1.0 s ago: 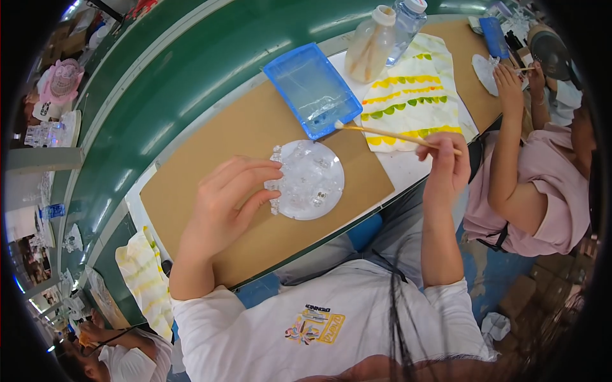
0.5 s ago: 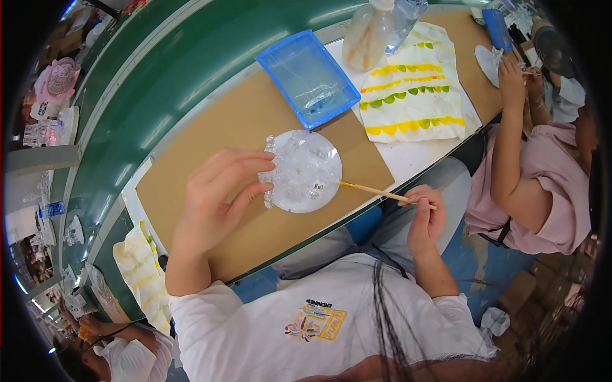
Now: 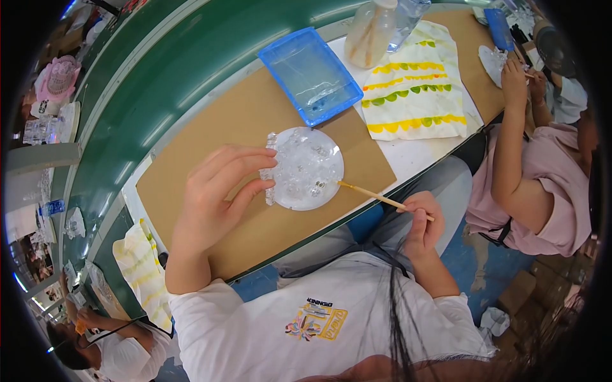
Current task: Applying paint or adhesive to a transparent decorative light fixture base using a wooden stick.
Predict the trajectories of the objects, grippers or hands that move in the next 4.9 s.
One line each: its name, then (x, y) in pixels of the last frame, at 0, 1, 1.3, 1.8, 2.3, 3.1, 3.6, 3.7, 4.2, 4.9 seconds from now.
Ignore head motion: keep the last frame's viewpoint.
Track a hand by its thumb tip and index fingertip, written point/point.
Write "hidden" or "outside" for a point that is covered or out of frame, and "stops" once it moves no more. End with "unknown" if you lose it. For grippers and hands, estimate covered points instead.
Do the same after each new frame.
clear ornament on round white base: hidden hidden hidden hidden (306, 165) (305, 164) (305, 165) (305, 165) (294, 175) (289, 180)
wooden applicator stick: (383, 200) (384, 182) (385, 175) (390, 182) (375, 158) (389, 168) (375, 139) (365, 137) (406, 148) (381, 124)
right hand: (417, 211)/(407, 211) (419, 190)/(409, 187) (420, 180)/(410, 178) (425, 185)/(414, 184) (407, 152)/(398, 156) (423, 161)/(413, 167) (405, 132)/(395, 136) (396, 131)/(386, 134) (445, 150)/(432, 151) (416, 129)/(409, 129)

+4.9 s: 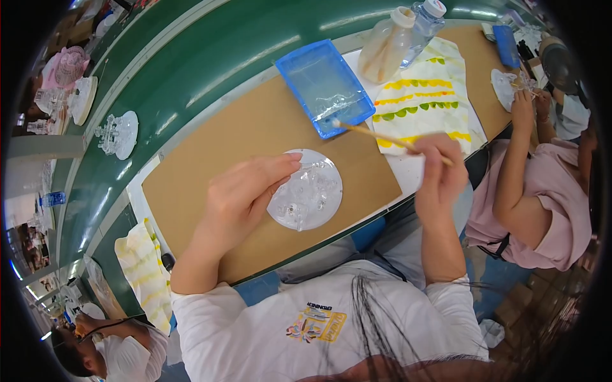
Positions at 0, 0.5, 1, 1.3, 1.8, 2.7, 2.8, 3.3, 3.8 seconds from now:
clear ornament on round white base: (304, 190) (306, 189) (306, 189) (306, 188) (302, 197) (295, 211) (295, 210) (304, 209) (308, 210)
wooden applicator stick: (393, 140) (376, 190) (387, 176) (388, 193) (387, 172) (390, 196) (391, 205) (370, 210) (375, 212)
right hand: (426, 147)/(419, 147) (406, 185)/(398, 189) (420, 171)/(411, 176) (419, 184)/(412, 188) (419, 160)/(411, 167) (428, 180)/(419, 187) (432, 189)/(421, 195) (400, 205)/(389, 208) (403, 214)/(392, 215)

